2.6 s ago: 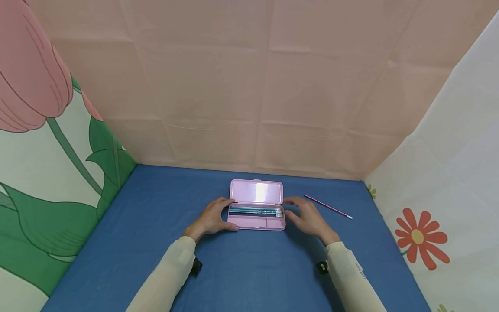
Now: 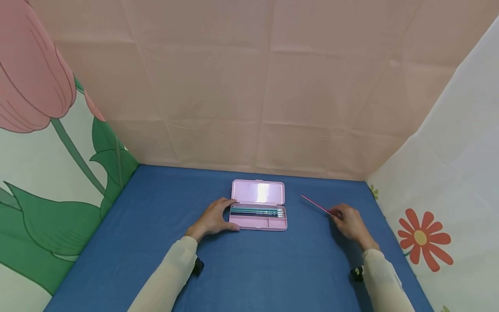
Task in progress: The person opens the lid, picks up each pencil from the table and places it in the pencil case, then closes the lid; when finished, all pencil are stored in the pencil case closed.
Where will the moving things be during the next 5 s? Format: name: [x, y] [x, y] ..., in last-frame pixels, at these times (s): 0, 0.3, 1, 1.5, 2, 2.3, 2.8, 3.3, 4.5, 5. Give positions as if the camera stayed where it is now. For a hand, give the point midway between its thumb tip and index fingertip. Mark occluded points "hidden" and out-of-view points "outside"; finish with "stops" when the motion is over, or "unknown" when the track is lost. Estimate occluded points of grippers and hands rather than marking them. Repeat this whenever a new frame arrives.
red pencil: [322, 209] [306, 209] [259, 204] stops
right hand: [327, 215] [311, 213] [275, 210] [263, 208] [261, 207] [261, 207] [263, 205] [279, 191] [281, 187] [281, 191]

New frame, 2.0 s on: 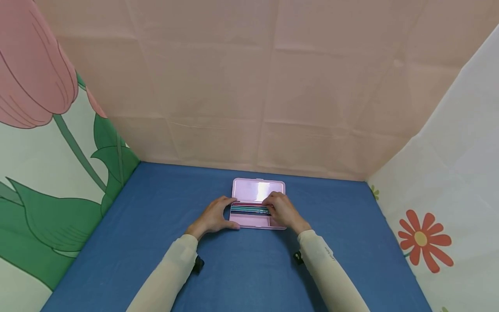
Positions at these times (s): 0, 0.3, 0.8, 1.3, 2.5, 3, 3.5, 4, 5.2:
left hand: [236, 212] [236, 212] [235, 212] [235, 212] [235, 212] [234, 209] [236, 196] [242, 207] unknown
right hand: [261, 206] [261, 206] [264, 204] [280, 190] [282, 186] [282, 191] [282, 202] [274, 214] unknown

